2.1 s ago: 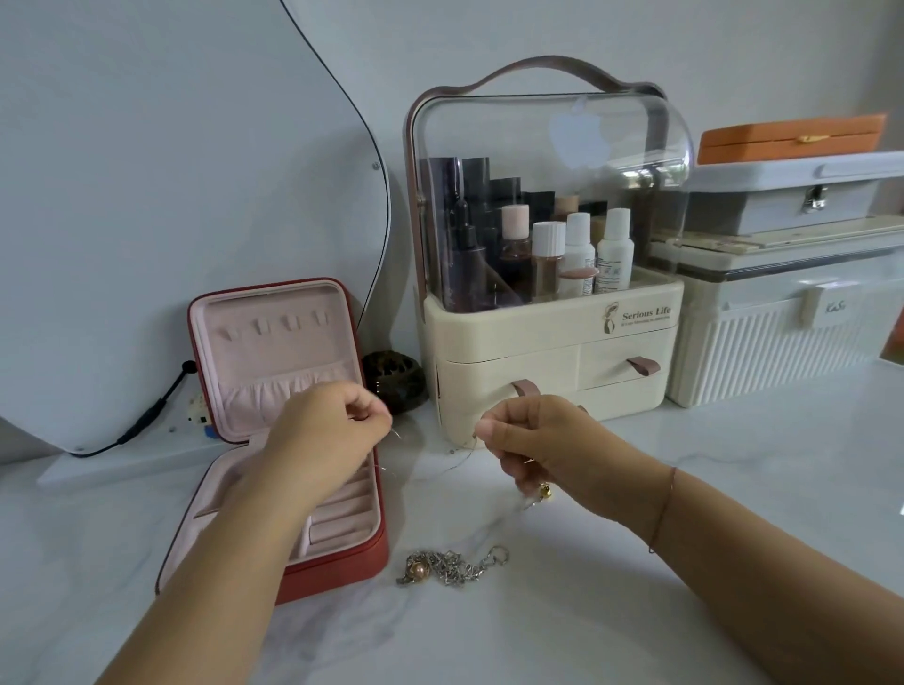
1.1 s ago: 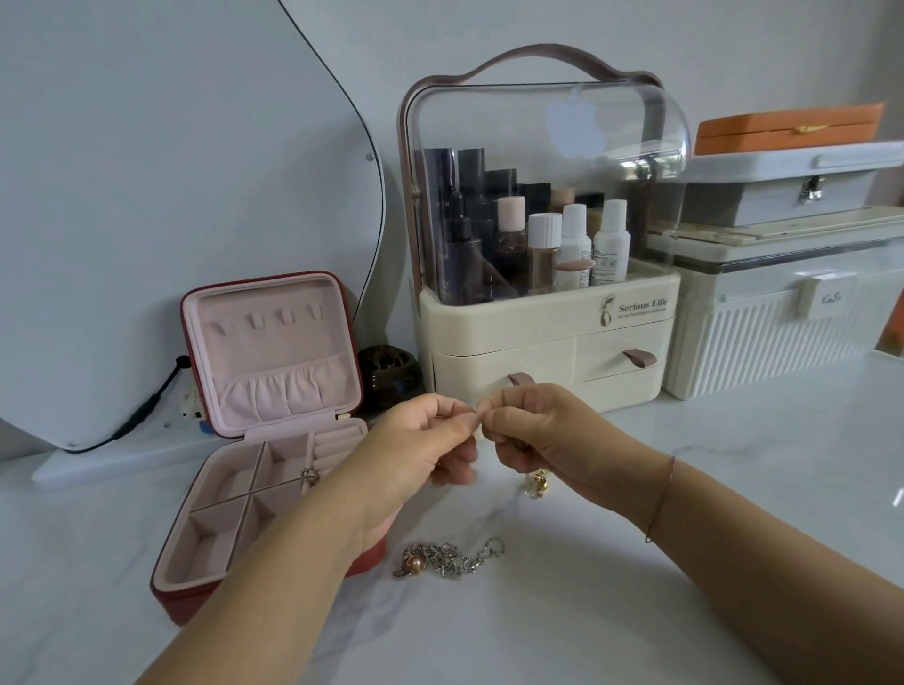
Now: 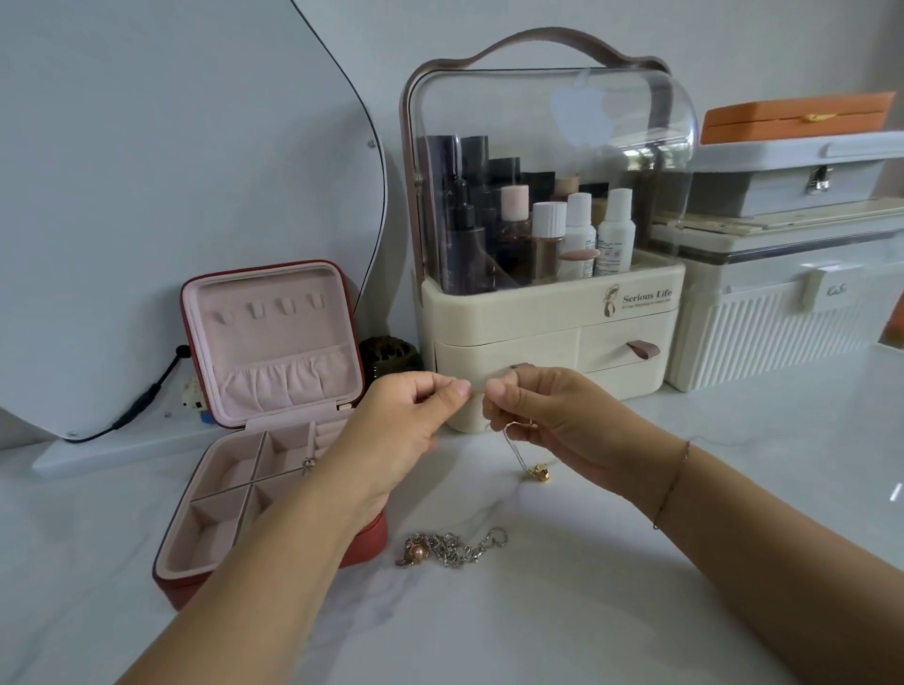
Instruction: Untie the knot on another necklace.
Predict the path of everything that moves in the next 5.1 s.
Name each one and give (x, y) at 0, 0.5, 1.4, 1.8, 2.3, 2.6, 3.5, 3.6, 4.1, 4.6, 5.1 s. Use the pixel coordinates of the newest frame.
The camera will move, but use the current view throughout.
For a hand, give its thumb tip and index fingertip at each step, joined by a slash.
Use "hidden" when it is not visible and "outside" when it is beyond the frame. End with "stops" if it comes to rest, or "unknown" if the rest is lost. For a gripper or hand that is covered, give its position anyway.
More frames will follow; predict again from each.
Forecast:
thin gold necklace with bead pendant: (537, 470) (519, 474) (524, 478) (536, 461) (521, 474) stops
left hand: (468, 378)/(478, 395) (462, 385)/(466, 399) (383, 329)/(410, 342) (379, 327)/(406, 338) (462, 359)/(476, 360) (476, 366)/(488, 365) (490, 389)/(493, 382) (489, 390)/(492, 380) (483, 390)/(490, 384) (468, 378)/(473, 373) (481, 381)/(485, 377)
right hand: (487, 390)/(489, 407) (514, 351)/(512, 367) (521, 370)/(521, 370) (550, 335)/(541, 354) (480, 413)/(478, 404) (463, 408)/(467, 398) (494, 390)/(495, 405) (494, 391)/(493, 405) (488, 394)/(497, 408) (498, 395)/(496, 403) (477, 387)/(485, 393)

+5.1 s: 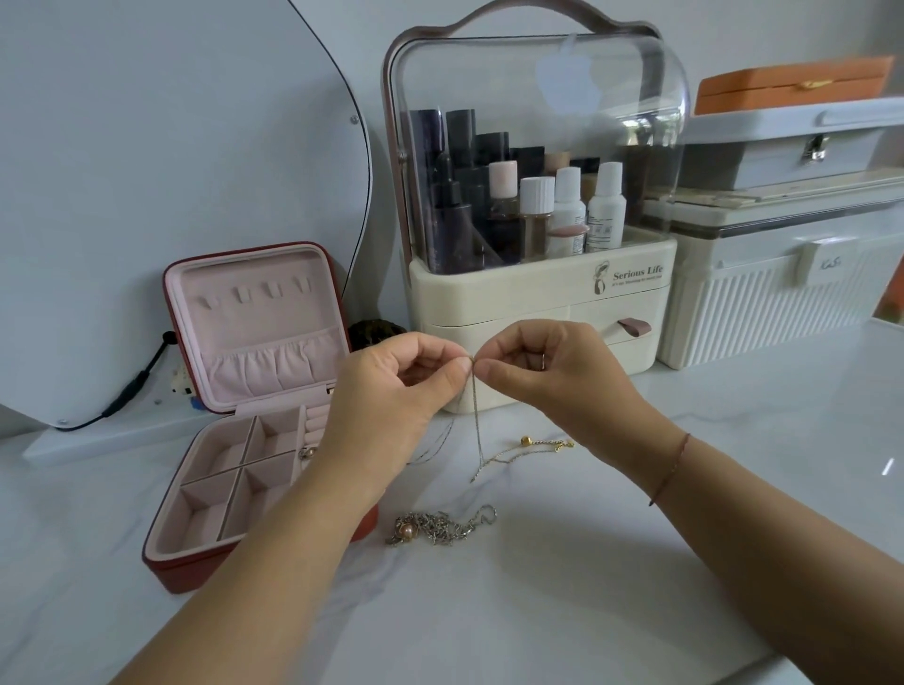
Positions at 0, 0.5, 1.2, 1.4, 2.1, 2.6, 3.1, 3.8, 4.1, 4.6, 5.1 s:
thin silver necklace with pendant: (434, 446) (454, 442) (447, 442) (445, 449) (450, 443) (442, 447) (448, 442) (451, 448) (452, 440) (447, 452) (442, 453)
left hand: (468, 360)/(472, 356) (476, 388)/(475, 387) (474, 373)/(480, 373) (465, 367)/(473, 367) (482, 379)/(489, 375) (476, 373)/(483, 370) (475, 371)/(482, 369) (488, 379)/(491, 372) (472, 365)/(488, 364) (490, 382)/(489, 376) (462, 363)/(470, 367)
right hand: (463, 367)/(472, 372) (488, 387)/(490, 387) (480, 369)/(479, 378) (478, 376)/(485, 384) (488, 387)/(501, 382) (490, 377)/(508, 374) (480, 380)/(489, 381) (485, 378)/(502, 388) (489, 380)/(484, 383) (483, 381)/(494, 389) (484, 385)/(498, 399)

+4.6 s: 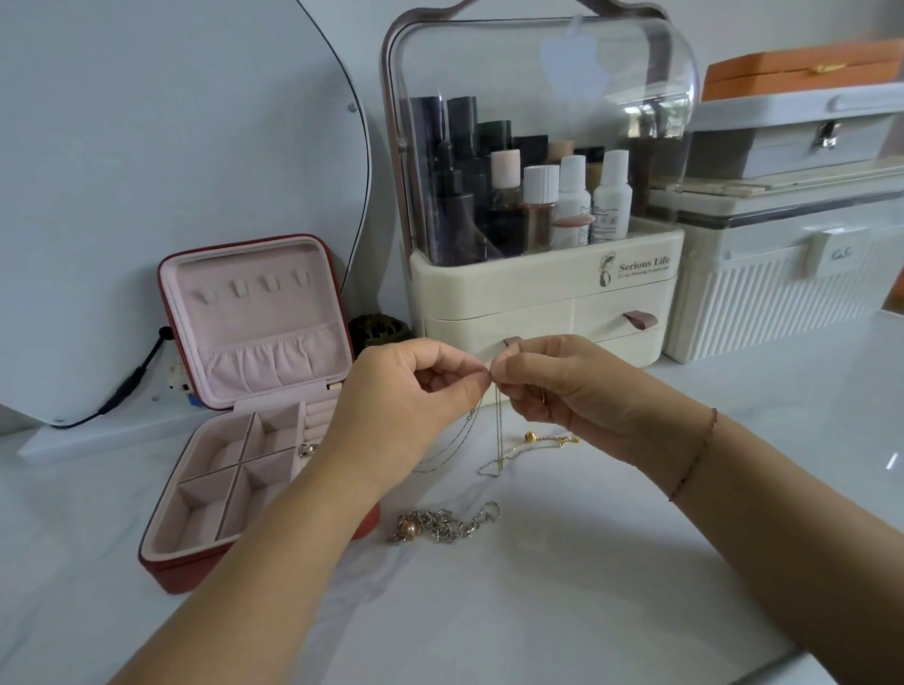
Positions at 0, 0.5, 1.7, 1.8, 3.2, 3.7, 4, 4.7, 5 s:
thin gold necklace with bead pendant: (511, 451) (512, 451) (539, 445) (538, 444) (525, 450) (509, 457) stops
thin silver necklace with pendant: (451, 448) (446, 450) (429, 425) (430, 429) (433, 414) (416, 456) (429, 471) (410, 470) (409, 472)
left hand: (494, 376)/(493, 371) (465, 357)/(474, 361) (436, 319)/(443, 358) (444, 317)/(444, 369) (433, 330)/(439, 358) (421, 323)/(430, 346) (421, 318)/(430, 339) (405, 303)/(429, 335) (433, 309)/(444, 346)
right hand: (486, 376)/(498, 384) (488, 380)/(503, 393) (488, 367)/(497, 374) (482, 374)/(481, 377) (515, 327)/(518, 335) (486, 363)/(500, 372) (481, 370)/(494, 382) (476, 390)/(482, 384) (467, 403)/(482, 397)

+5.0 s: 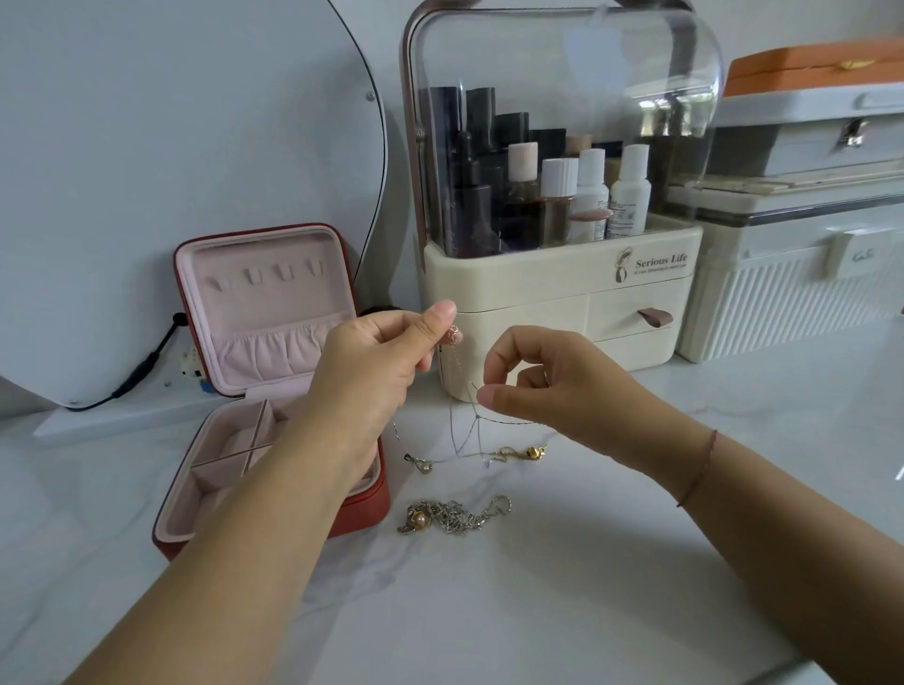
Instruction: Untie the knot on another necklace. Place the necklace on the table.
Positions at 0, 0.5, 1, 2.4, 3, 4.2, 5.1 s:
thin gold necklace with bead pendant: (520, 452) (519, 452) (522, 451) (526, 447) (529, 446) (522, 415) (475, 451)
thin silver necklace with pendant: (421, 462) (439, 453) (469, 469) (539, 381) (564, 398) (646, 435) (615, 436)
left hand: (450, 299)/(459, 337) (411, 300)/(418, 336) (421, 320)/(421, 352) (461, 351)/(467, 319) (534, 387)/(552, 400) (440, 294)/(499, 373) (410, 310)/(453, 359)
right hand: (480, 395)/(496, 389) (493, 374)/(491, 394) (555, 292)/(527, 275) (626, 248)/(555, 226) (565, 190)/(513, 207) (718, 342)/(724, 352) (812, 328)/(820, 339)

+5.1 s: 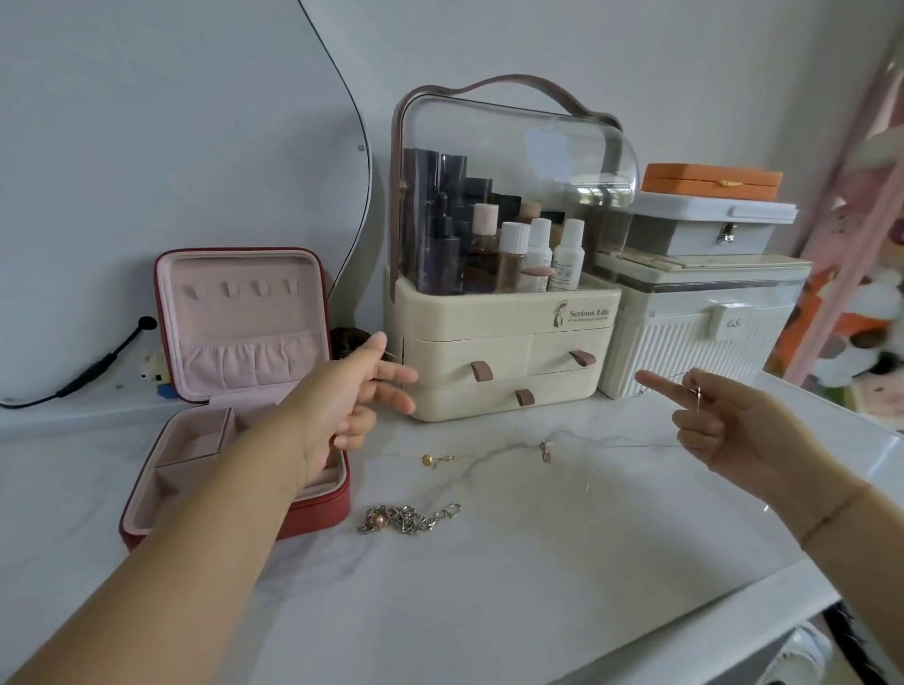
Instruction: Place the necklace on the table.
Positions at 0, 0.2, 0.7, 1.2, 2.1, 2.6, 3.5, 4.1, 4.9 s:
thin gold necklace with bead pendant: (431, 460) (420, 493) (490, 495) (490, 495) (502, 485) (478, 492) (564, 514) stops
thin silver necklace with pendant: (547, 451) (539, 500) (541, 501) (552, 500) (568, 429) (633, 286) (626, 437) (589, 489) (599, 492)
left hand: (384, 335)/(416, 380) (402, 375)/(407, 404) (500, 474)/(514, 450) (539, 490)/(541, 489) (505, 437)/(515, 429) (458, 437)/(479, 434) (553, 402)/(548, 424) (521, 419)/(525, 427) (564, 450)/(536, 419)
right hand: (688, 374)/(696, 384) (676, 399)/(680, 405) (590, 488)/(578, 462) (540, 505)/(528, 499) (607, 340)/(606, 314) (668, 140)/(648, 122) (703, 463)/(708, 461) (654, 548)/(676, 560) (681, 584)/(644, 533)

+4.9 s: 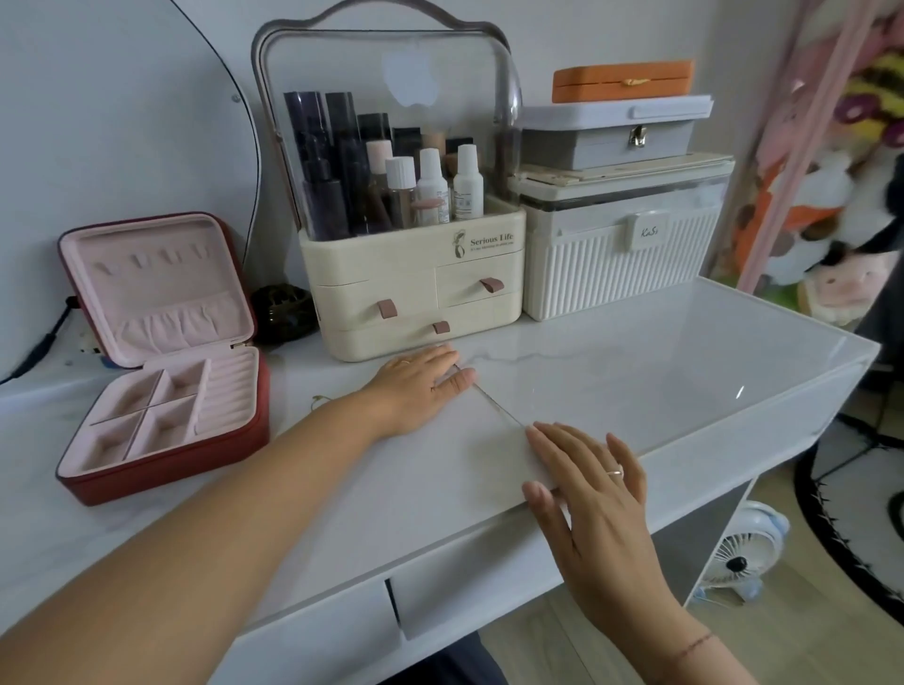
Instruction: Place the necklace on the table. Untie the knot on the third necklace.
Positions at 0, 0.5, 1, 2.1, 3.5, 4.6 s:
thin gold necklace with bead pendant: (319, 401) (319, 401) (246, 411) (440, 406) (434, 398) hidden
thin silver necklace with pendant: (496, 404) (465, 386) (465, 386) (465, 386) (465, 386) hidden
chunky silver chain with pearl: (319, 443) (319, 443) (319, 443) (319, 443) (319, 443) (298, 394)
left hand: (470, 371)/(456, 348) (351, 343)/(356, 370) (298, 348)/(322, 372) (393, 337)/(393, 359) (387, 361)/(382, 352) (275, 310)/(305, 333)
right hand: (532, 468)/(525, 433) (437, 424)/(431, 403) (324, 428)/(319, 420) (507, 463)/(510, 464) (461, 490)/(467, 441) (278, 312)/(296, 345)

